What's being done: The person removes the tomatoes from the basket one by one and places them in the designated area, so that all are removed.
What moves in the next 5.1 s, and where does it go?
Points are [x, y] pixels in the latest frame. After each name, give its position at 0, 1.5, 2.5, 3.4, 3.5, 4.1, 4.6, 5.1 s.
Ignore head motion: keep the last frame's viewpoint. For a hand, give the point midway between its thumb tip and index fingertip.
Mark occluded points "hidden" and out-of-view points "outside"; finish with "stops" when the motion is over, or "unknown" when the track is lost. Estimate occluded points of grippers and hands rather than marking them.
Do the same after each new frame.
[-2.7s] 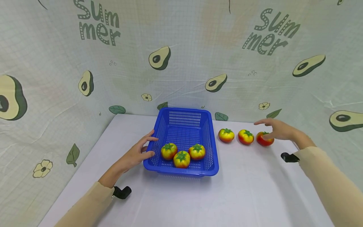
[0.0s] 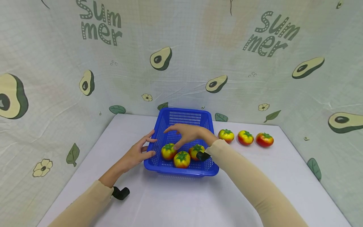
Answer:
yellow-red tomato: [169, 151] [168, 151] [176, 141] [197, 131] [201, 130] [220, 134] [232, 144] [235, 150]
right hand: [169, 142] [166, 152] [174, 142] [196, 131] [200, 131] [221, 135] [232, 144] [234, 151]

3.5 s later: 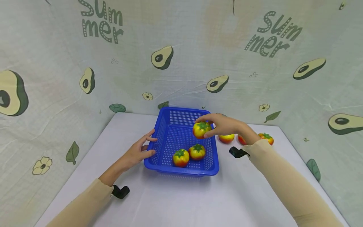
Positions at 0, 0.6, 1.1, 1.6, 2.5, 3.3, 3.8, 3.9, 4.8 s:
yellow-red tomato: [202, 130] [221, 134] [232, 144] [235, 150] [234, 154] stops
right hand: [201, 131] [222, 135] [233, 144] [235, 151] [234, 154] [234, 155] [233, 155] [234, 155] [231, 142]

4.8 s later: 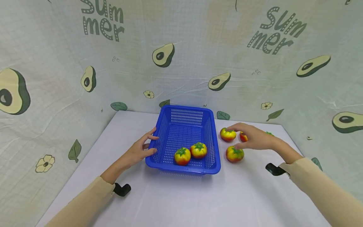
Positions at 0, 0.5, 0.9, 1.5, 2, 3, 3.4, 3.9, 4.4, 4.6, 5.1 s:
yellow-red tomato: [182, 156] [182, 156] [182, 156] [182, 156] [182, 156] [180, 156] [188, 145] [207, 134] [226, 132] [235, 132] [253, 136]
right hand: [232, 140] [212, 134] [197, 137] [183, 148] [178, 157] [178, 158] [186, 147] [206, 134] [227, 132] [235, 132] [255, 136]

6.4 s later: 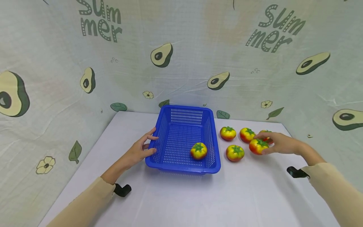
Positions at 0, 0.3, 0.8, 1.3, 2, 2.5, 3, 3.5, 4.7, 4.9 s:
yellow-red tomato: [259, 146] [257, 150] [257, 152] [256, 153] stops
right hand: [260, 148] [259, 150] [258, 152] [257, 153] [258, 152] [260, 147] [251, 139] [233, 132] [200, 144] [198, 146]

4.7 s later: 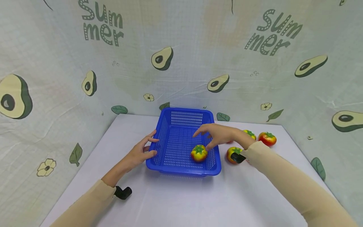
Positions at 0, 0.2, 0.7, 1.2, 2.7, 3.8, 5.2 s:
yellow-red tomato: [199, 153] [199, 153] [199, 153] [198, 153] [240, 130] [280, 148] [280, 156]
right hand: [200, 145] [199, 148] [197, 155] [196, 158] [239, 133] [279, 149] [279, 157]

